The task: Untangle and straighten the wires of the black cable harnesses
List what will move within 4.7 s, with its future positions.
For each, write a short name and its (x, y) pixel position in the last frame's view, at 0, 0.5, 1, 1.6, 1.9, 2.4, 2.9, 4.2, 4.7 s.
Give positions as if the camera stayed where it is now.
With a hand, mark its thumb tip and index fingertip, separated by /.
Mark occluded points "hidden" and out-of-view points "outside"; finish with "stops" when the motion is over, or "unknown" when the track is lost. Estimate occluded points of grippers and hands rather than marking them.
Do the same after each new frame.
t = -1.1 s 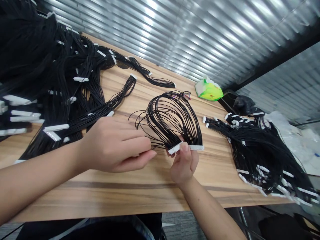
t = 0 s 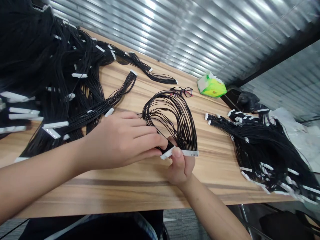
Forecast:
black wire harness with white connectors: (170, 119) (169, 118) (173, 118) (143, 150) (134, 166) (132, 172) (135, 171) (126, 177) (171, 125)
left hand: (160, 149)/(159, 145) (156, 163)/(135, 158) (151, 137)/(153, 136) (152, 133)/(154, 129) (151, 144)/(154, 140) (150, 145)/(149, 145) (152, 151)/(157, 158) (155, 158)/(160, 164) (151, 130)/(160, 135)
right hand: (172, 149)/(163, 155) (179, 143)/(168, 148) (182, 143)/(167, 145) (161, 164)/(162, 173) (164, 172)/(160, 173) (163, 172)/(160, 177) (161, 175)/(156, 181) (157, 177)/(157, 185) (186, 148)/(174, 135)

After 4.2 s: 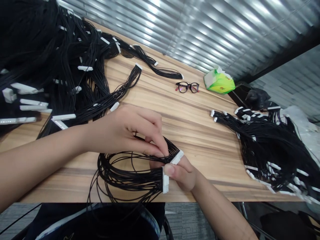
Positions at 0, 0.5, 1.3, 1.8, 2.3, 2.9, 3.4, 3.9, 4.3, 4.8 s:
black wire harness with white connectors: (133, 168) (178, 119) (175, 117) (174, 113) (166, 120) (137, 161) (139, 164) (161, 134) (174, 118) (176, 118)
left hand: (161, 151)/(167, 157) (158, 123)/(168, 128) (166, 138)/(161, 139) (160, 139)/(138, 144) (159, 130)/(156, 130) (156, 141)/(163, 149) (161, 147)/(168, 153) (161, 119)/(167, 119) (163, 143)/(167, 138) (162, 143)/(167, 140)
right hand: (163, 170)/(161, 178) (193, 142)/(180, 130) (179, 145)/(167, 148) (188, 133)/(177, 138) (168, 143)/(160, 157) (162, 166)/(170, 175) (165, 166)/(166, 174) (179, 147)/(162, 153) (182, 147)/(169, 152) (186, 146)/(185, 132)

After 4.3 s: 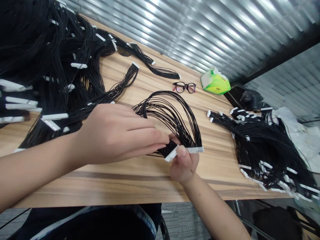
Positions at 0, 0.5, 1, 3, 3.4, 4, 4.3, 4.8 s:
left hand: (159, 144)/(163, 139) (157, 144)/(163, 141) (159, 141)/(159, 142) (158, 138)/(169, 137) (159, 140)/(169, 133) (159, 142)/(162, 142) (157, 141)/(155, 140) (154, 141)/(167, 142)
right hand: (178, 148)/(165, 152) (183, 146)/(181, 133) (172, 146)/(159, 146) (158, 153)/(153, 146) unknown

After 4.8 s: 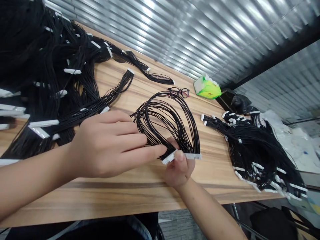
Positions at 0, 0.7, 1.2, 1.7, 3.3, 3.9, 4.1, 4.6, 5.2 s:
black wire harness with white connectors: (167, 122) (166, 120) (157, 117) (126, 166) (165, 125) (166, 122) (163, 123) (159, 120) (147, 137)
left hand: (149, 148)/(162, 148) (156, 148)/(147, 145) (153, 153)/(142, 148) (145, 139)/(153, 135) unknown
right hand: (174, 156)/(160, 149) (165, 150)/(157, 155) (170, 142)/(156, 149) (155, 173)/(154, 179) (179, 151)/(171, 140) (172, 151)/(160, 148) (167, 150)/(157, 156) (180, 137)/(167, 145) (162, 149)/(153, 163)

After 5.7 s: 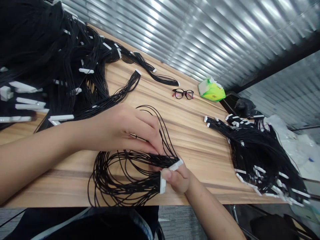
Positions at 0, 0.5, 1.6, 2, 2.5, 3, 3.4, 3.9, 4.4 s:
black wire harness with white connectors: (135, 163) (138, 165) (174, 124) (169, 124) (167, 122) (145, 148) (137, 164) (139, 162) (171, 128)
left hand: (155, 147)/(164, 157) (161, 147)/(170, 152) (158, 144)/(164, 145) (160, 144)/(152, 144) (160, 130)/(161, 128) (157, 131)/(165, 129) (158, 148)/(162, 152) (162, 143)/(168, 148) (163, 144)/(166, 145)
right hand: (161, 171)/(160, 182) (162, 164)/(157, 176) (182, 151)/(178, 138) (173, 147)/(161, 153) (177, 139)/(165, 147) (164, 154)/(157, 168) (161, 171)/(161, 177) (159, 162)/(157, 174) (182, 148)/(172, 147)

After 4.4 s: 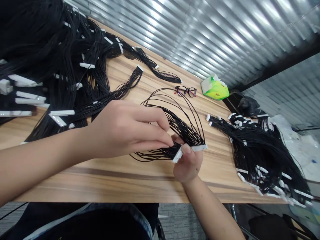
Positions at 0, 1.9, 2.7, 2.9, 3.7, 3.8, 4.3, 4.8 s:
black wire harness with white connectors: (173, 125) (141, 149) (135, 166) (138, 164) (147, 143) (143, 144) (247, 111) outside
left hand: (164, 141)/(167, 142) (155, 126)/(163, 125) (161, 144)/(172, 150) (161, 134)/(173, 136) (162, 129)/(154, 129) (159, 124)/(156, 129) (207, 99)/(195, 105) outside
right hand: (184, 146)/(173, 145) (163, 151)/(158, 166) (161, 168)/(157, 175) (167, 160)/(159, 171) (166, 142)/(164, 158) (162, 138)/(163, 156) (263, 126)/(231, 139) outside/(316, 195)

